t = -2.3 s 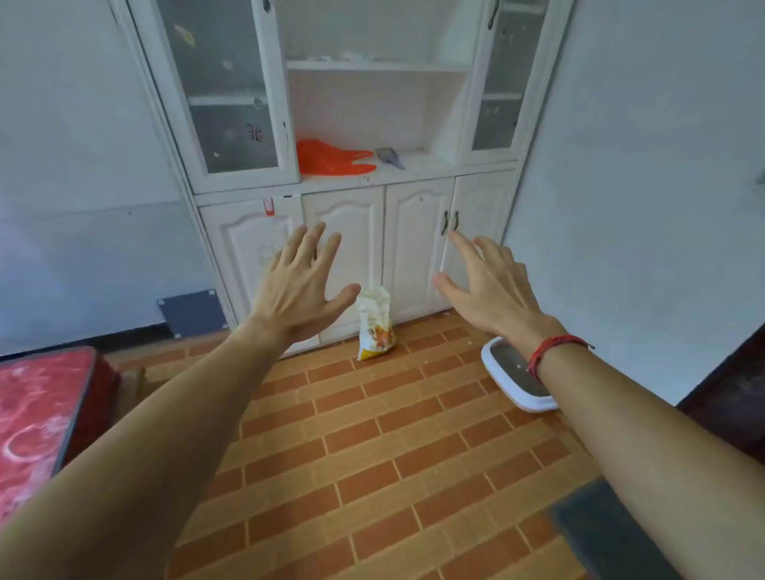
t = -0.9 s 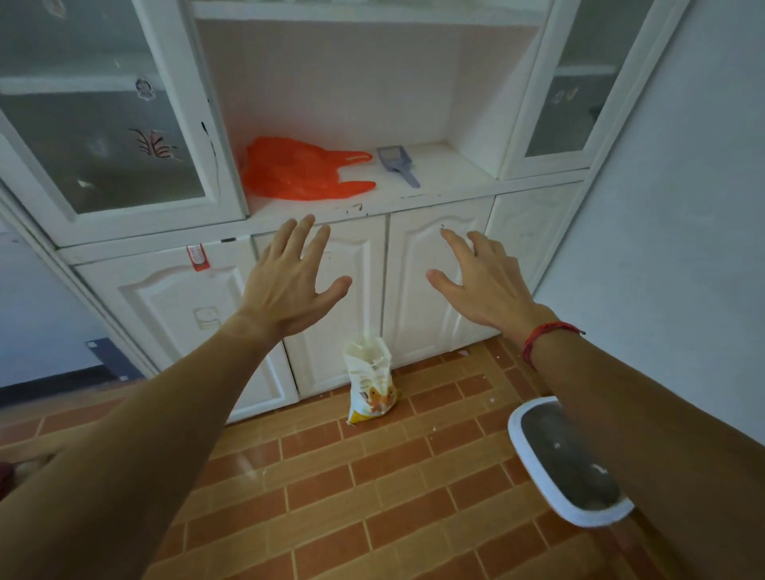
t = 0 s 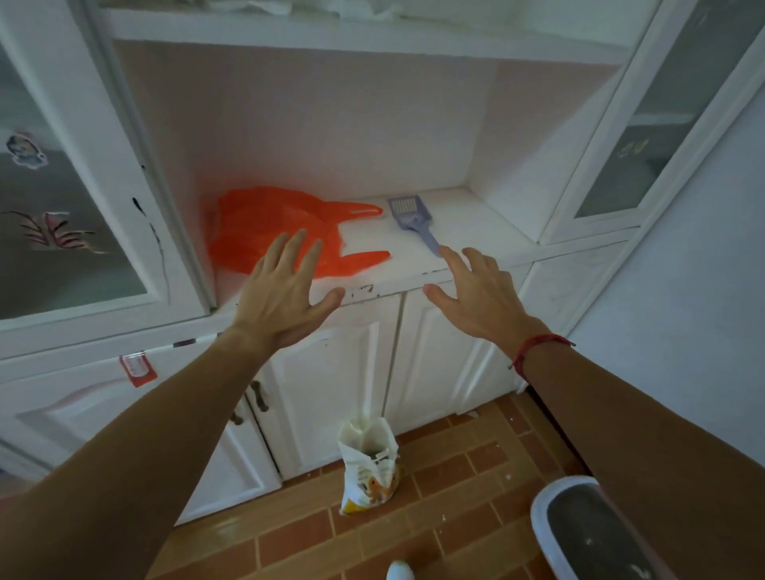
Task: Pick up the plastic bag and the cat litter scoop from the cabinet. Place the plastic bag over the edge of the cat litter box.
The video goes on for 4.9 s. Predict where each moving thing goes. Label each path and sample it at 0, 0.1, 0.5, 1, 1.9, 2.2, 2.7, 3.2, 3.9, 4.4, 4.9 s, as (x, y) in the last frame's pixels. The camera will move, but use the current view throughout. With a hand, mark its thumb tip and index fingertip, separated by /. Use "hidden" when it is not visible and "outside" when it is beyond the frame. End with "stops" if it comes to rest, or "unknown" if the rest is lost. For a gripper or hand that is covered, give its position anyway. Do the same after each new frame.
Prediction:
orange plastic bag: (281, 225) (281, 225) (281, 225) (281, 225) (282, 231) (284, 232) (300, 226) (329, 223) (404, 250) (538, 337) (640, 435)
gray-purple slotted litter scoop: (414, 219) (414, 219) (414, 219) (414, 219) (412, 217) (413, 219) (414, 192) (438, 193) (550, 257) outside outside
left hand: (339, 288)/(313, 242) (340, 278)/(314, 235) (339, 228)/(310, 199) (330, 217)/(301, 192) (320, 249)/(294, 210) (306, 242)/(296, 235) (303, 212)/(293, 217) (333, 204)/(323, 212) (414, 236)/(402, 242) (549, 325)/(534, 327) (666, 424)/(636, 424)
right hand: (430, 284)/(445, 246) (424, 273)/(439, 238) (407, 222)/(416, 195) (401, 211)/(407, 190) (417, 226)/(434, 226) (424, 223)/(434, 229) (432, 201)/(440, 204) (458, 203)/(466, 206) (568, 277)/(574, 289) outside outside

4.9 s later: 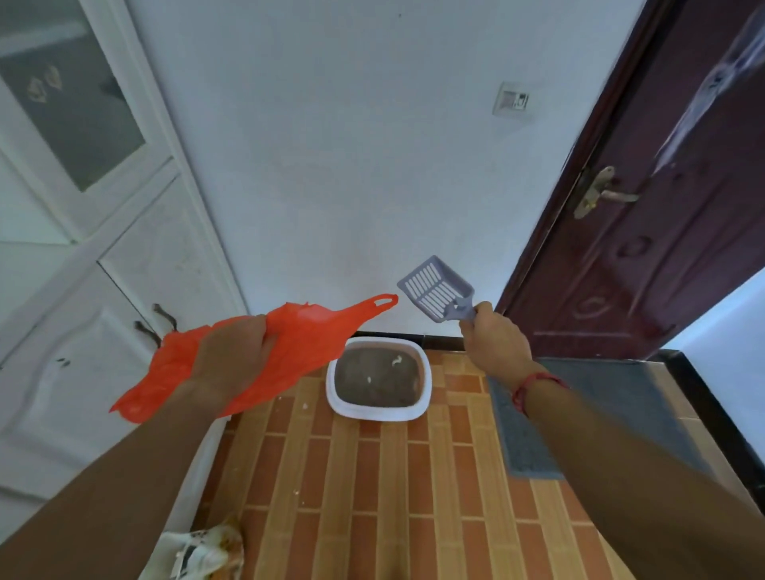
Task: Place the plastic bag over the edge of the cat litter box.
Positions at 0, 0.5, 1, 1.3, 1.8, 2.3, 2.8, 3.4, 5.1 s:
orange plastic bag: (265, 352) (285, 344) (279, 306) (266, 304) (269, 338) (290, 393) (293, 395) (299, 389) (310, 386)
gray-purple slotted litter scoop: (440, 292) (425, 286) (381, 257) (359, 254) (338, 288) (324, 352) (317, 361) (335, 342) hidden
left hand: (272, 325)/(261, 343) (286, 325)/(278, 336) (279, 288)/(272, 301) (265, 287)/(259, 300) (267, 324)/(265, 333) (291, 388)/(289, 393) (291, 389)/(290, 395) (295, 386)/(294, 392) (321, 404)/(313, 384)
right hand: (467, 316)/(477, 324) (447, 304)/(456, 310) (400, 269)/(407, 276) (379, 263)/(385, 268) (356, 296)/(360, 298) (338, 360)/(340, 356) (326, 371)/(329, 366) (329, 360)/(333, 362) unknown

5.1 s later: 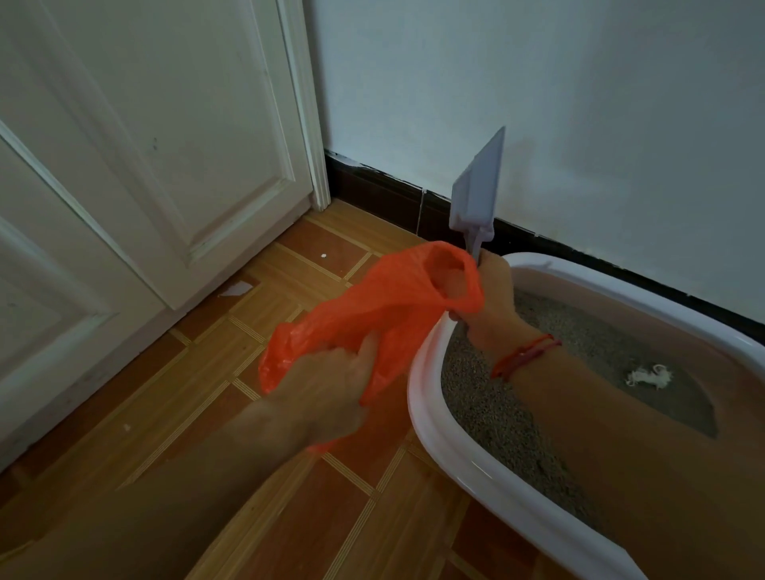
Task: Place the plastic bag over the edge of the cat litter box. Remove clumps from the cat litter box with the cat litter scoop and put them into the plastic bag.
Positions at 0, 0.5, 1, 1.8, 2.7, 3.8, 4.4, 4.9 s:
orange plastic bag: (371, 317) (374, 325) (381, 351) (352, 413) (352, 389) (358, 364) (358, 359) (348, 337)
gray-purple slotted litter scoop: hidden (423, 173) (422, 189) (395, 217) (425, 239) (457, 239) (556, 301) (608, 326)
left hand: (379, 390)/(380, 318) (382, 412)/(371, 392) (355, 441)/(368, 413) (374, 347)/(348, 275) (372, 347)/(372, 269) (310, 352)/(297, 327) (321, 321)/(317, 313) (306, 312)/(308, 302)

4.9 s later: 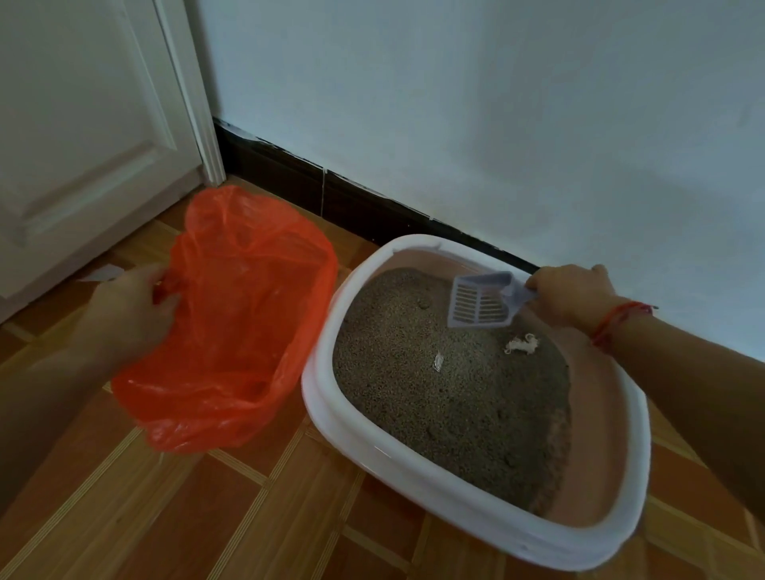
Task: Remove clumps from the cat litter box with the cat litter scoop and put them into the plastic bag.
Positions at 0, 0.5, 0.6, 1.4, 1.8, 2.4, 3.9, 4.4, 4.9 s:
orange plastic bag: (233, 321) (241, 323) (242, 322) (251, 321) (249, 321) (249, 322) (243, 329) (246, 326) (252, 325)
gray-purple slotted litter scoop: (486, 300) (467, 302) (462, 302) (440, 308) (447, 283) (439, 290) (277, 264) (378, 239) (429, 366)
left hand: (179, 293)/(183, 283) (191, 300)/(220, 285) (197, 300)/(222, 284) (215, 296)/(236, 290) (205, 288)/(214, 288) (204, 283)/(215, 286) (184, 293)/(191, 309) (193, 297)/(201, 310) (207, 298)/(211, 313)
right hand: (535, 292)/(538, 298) (497, 296)/(506, 289) (485, 297)/(499, 296) (461, 310)/(462, 316) (479, 291)/(475, 292) (472, 297)/(464, 297) (336, 266)/(339, 263) (415, 257)/(425, 248) (462, 356)/(467, 353)

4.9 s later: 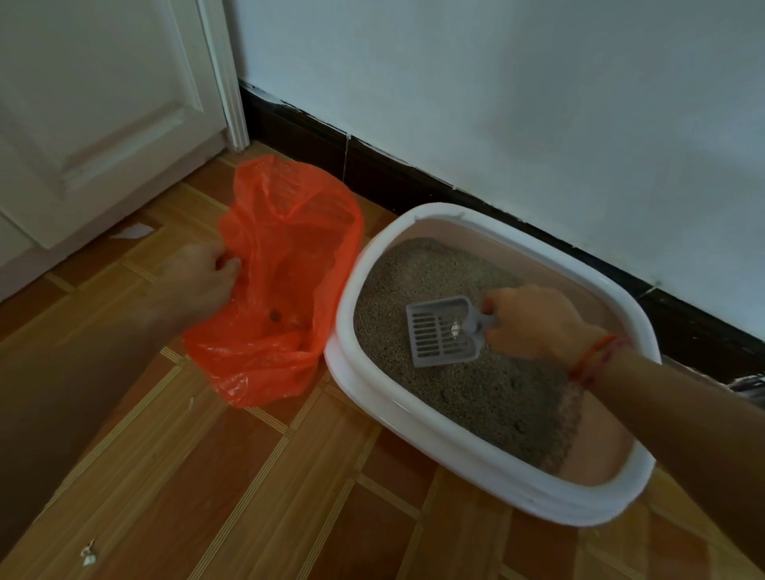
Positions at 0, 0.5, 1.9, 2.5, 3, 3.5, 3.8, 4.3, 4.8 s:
orange plastic bag: (277, 282) (277, 285) (279, 288) (277, 289) (270, 288) (265, 291) (269, 290) (277, 291) (276, 290)
gray-purple slotted litter scoop: (447, 330) (427, 358) (424, 320) (423, 321) (363, 244) (301, 220) (323, 215) (435, 271) (518, 327)
left hand: (236, 253)/(238, 268) (233, 259)/(235, 276) (236, 268)/(239, 285) (232, 267)/(234, 285) (226, 262)/(232, 281) (213, 267)/(218, 286) (223, 268)/(229, 286) (242, 272)/(240, 289) (237, 277)/(229, 291)
right hand: (481, 321)/(486, 319) (449, 348)/(463, 347) (462, 336)/(452, 335) (462, 334)/(452, 332) (400, 258)/(398, 263) (351, 223)/(350, 216) (368, 223)/(369, 220) (466, 271)/(468, 277) (541, 318)/(558, 316)

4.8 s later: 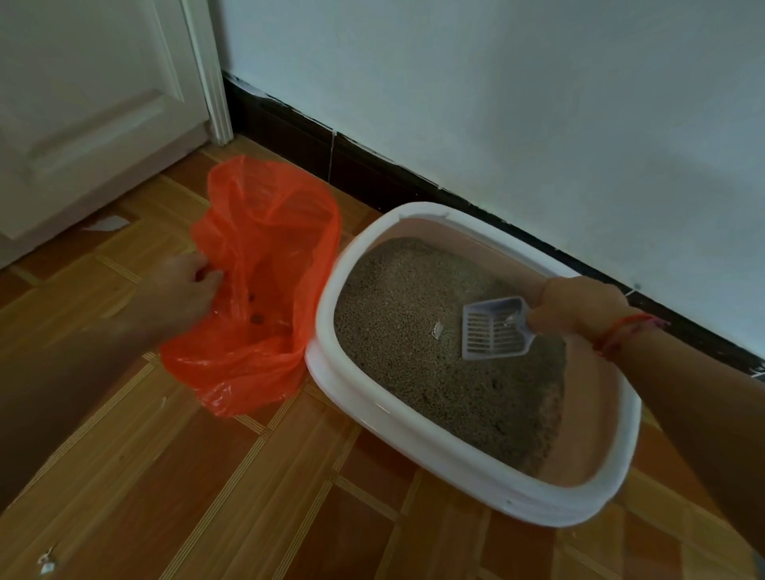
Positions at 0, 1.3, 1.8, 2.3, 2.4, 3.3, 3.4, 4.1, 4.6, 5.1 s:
orange plastic bag: (257, 287) (252, 287) (252, 286) (251, 287) (251, 287) (240, 288) (241, 288) (256, 291) (269, 291) (263, 289)
gray-purple slotted litter scoop: (500, 328) (442, 298) (435, 298) (433, 293) (426, 286) (260, 215) (257, 215) (413, 243) (570, 322) (528, 331)
left hand: (215, 273)/(207, 287) (209, 268)/(212, 284) (210, 266)/(213, 286) (209, 266)/(211, 285) (209, 267)/(211, 285) (183, 264)/(189, 281) (184, 263)/(191, 280) (215, 273)/(210, 289) (241, 271)/(244, 293) (229, 274)/(233, 294)
right hand: (523, 318)/(539, 317) (475, 317)/(468, 313) (468, 314)/(461, 314) (462, 312)/(455, 309) (457, 303)/(449, 302) (314, 210)/(319, 214) (313, 207)/(318, 213) (452, 259)/(446, 261) (597, 314)/(621, 313) (549, 329)/(561, 332)

